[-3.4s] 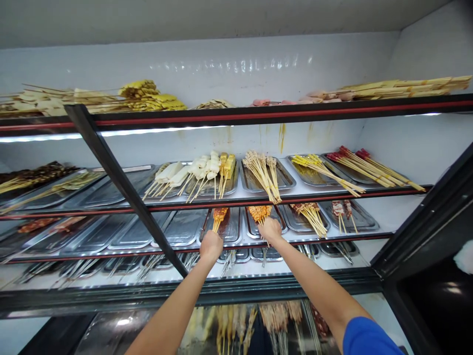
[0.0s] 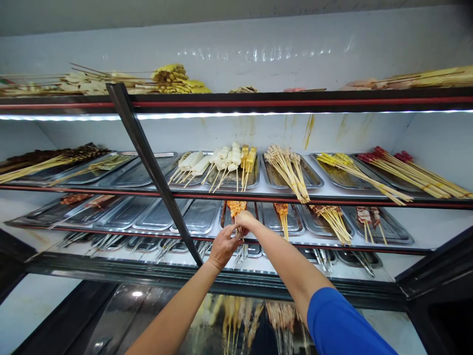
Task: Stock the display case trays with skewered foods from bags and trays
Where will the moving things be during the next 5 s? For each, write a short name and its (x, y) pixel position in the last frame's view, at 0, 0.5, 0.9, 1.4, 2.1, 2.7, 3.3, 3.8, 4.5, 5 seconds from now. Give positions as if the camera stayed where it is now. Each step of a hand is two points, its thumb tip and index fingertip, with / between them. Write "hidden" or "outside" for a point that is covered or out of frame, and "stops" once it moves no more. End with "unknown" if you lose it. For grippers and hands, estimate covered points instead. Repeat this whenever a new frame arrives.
small bunch of orange meat skewers: (282, 215) (282, 215) (282, 215) (282, 215) (282, 215) (282, 215) (282, 215) (288, 214) stops
left hand: (243, 242)/(245, 232) (237, 243)/(237, 230) (234, 237)/(234, 230) (233, 237)/(236, 227) (233, 240)/(235, 232) (233, 238)/(232, 228) (244, 239)/(235, 220) (290, 225)/(287, 231) (288, 225)/(280, 230) (296, 232)/(284, 234)
right hand: (234, 224)/(236, 225) (239, 218)/(241, 230) (243, 218)/(245, 226) (239, 212)/(241, 221) (237, 237)/(235, 232) (246, 239)/(244, 229) (288, 246)/(287, 234) (295, 244)/(289, 228) (297, 240)/(295, 231) (292, 240)/(297, 240)

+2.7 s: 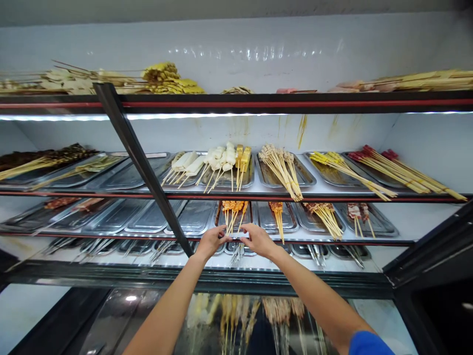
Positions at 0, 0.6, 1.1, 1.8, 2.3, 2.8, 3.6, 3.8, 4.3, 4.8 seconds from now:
left hand: (229, 238)/(228, 228) (240, 239)/(231, 220) (285, 223)/(282, 229) (283, 223)/(275, 228) (291, 229)/(280, 232) (277, 223)/(277, 230) (292, 236)/(278, 236) (288, 233)/(277, 235) (281, 278)/(279, 273) unknown
right hand: (242, 239)/(239, 229) (283, 244)/(282, 231) (290, 242)/(284, 226) (291, 238)/(290, 229) (287, 238)/(291, 237) (278, 224)/(281, 228) (288, 230)/(289, 231) (291, 226)/(291, 229) unknown

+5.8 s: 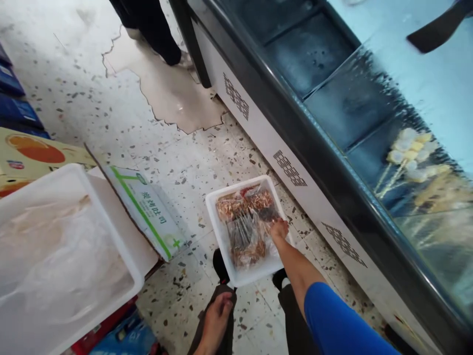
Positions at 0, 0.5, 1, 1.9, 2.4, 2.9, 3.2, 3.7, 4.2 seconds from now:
bunch of metal meat skewers: (245, 244) (245, 244) (245, 244) (242, 234) (243, 230) (246, 233) stops
clear plastic bag: (248, 242) (248, 242) (249, 247) (246, 251) (250, 251) (250, 251) (253, 251) (256, 247) (261, 247)

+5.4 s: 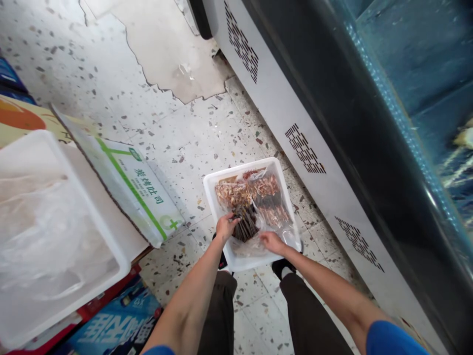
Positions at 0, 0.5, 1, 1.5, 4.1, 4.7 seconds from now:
clear plastic bag: (253, 246) (276, 238) stops
left hand: (238, 219)/(237, 216) (234, 223)/(239, 219) (231, 221)/(234, 212) (240, 244)/(244, 239) (233, 219)/(235, 217) (248, 237)/(253, 234)
right hand: (260, 241)/(258, 242) (248, 218)/(240, 224) (246, 222)/(244, 221) unknown

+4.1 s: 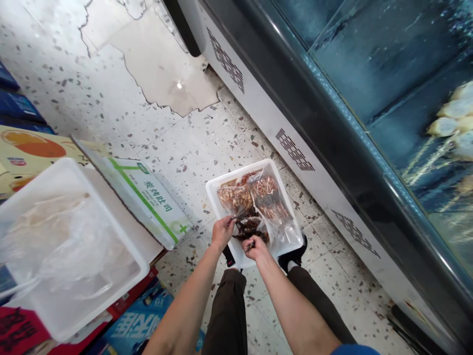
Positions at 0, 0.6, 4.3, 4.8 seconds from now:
left hand: (235, 220)/(237, 218) (249, 235)/(254, 232) (240, 250)/(237, 253) (243, 243)/(242, 248)
right hand: (248, 239)/(254, 240) (250, 250)/(258, 250) (240, 252)/(239, 250) (240, 251)/(244, 251)

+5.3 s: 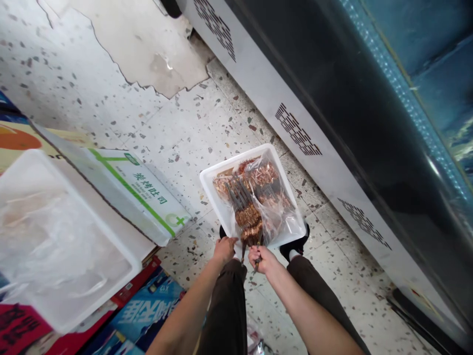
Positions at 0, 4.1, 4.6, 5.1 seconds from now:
bunch of metal meat skewers: (251, 226) (248, 217) stops
left hand: (235, 253)/(240, 246) (248, 304)/(248, 289) outside outside

